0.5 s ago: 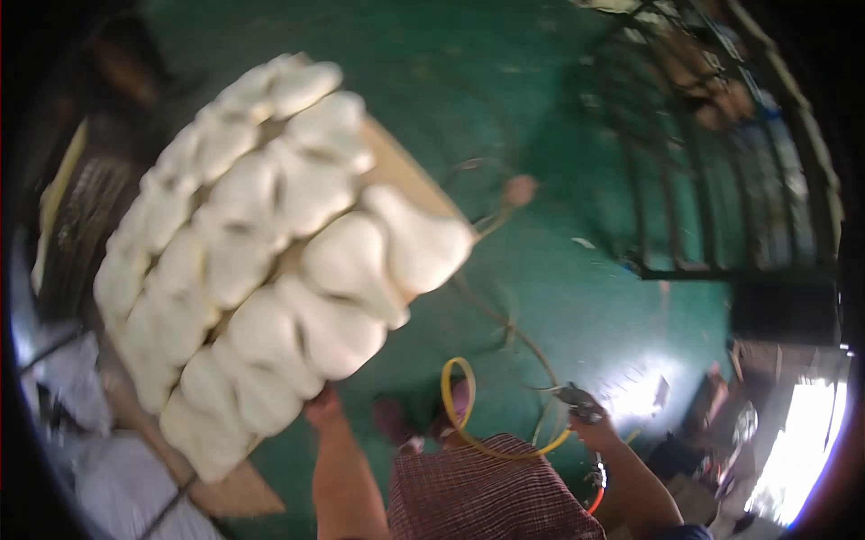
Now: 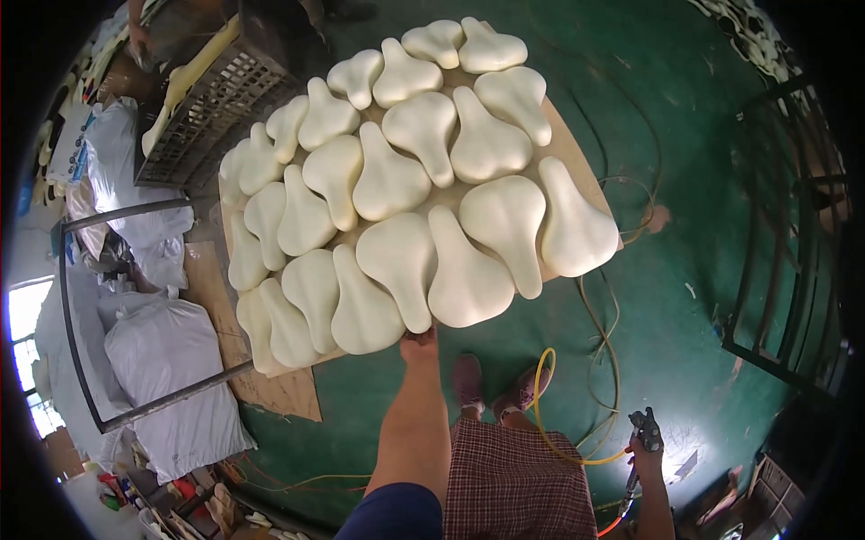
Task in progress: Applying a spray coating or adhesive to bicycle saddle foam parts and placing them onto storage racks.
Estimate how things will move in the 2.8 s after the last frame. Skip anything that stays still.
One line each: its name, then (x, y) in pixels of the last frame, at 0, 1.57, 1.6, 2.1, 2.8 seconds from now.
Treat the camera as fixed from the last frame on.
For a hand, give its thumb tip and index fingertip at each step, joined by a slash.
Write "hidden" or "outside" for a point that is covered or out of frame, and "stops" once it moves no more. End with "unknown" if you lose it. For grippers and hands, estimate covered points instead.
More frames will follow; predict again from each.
wooden board loaded with white foam saddles: (403, 196) (386, 145) (384, 138) (595, 20) (822, 164)
spray gun with yellow and orange hoses: (646, 432) (636, 507) (635, 506) (617, 538) (628, 534)
left hand: (401, 327)/(409, 317) (387, 306)/(393, 296) (382, 303)/(389, 293) (460, 242)/(481, 235) (769, 291)/(775, 285)
right hand: (634, 443)/(644, 422) (628, 516)/(646, 501) (627, 516)/(645, 501) (613, 536)/(622, 530) (625, 533)/(633, 529)

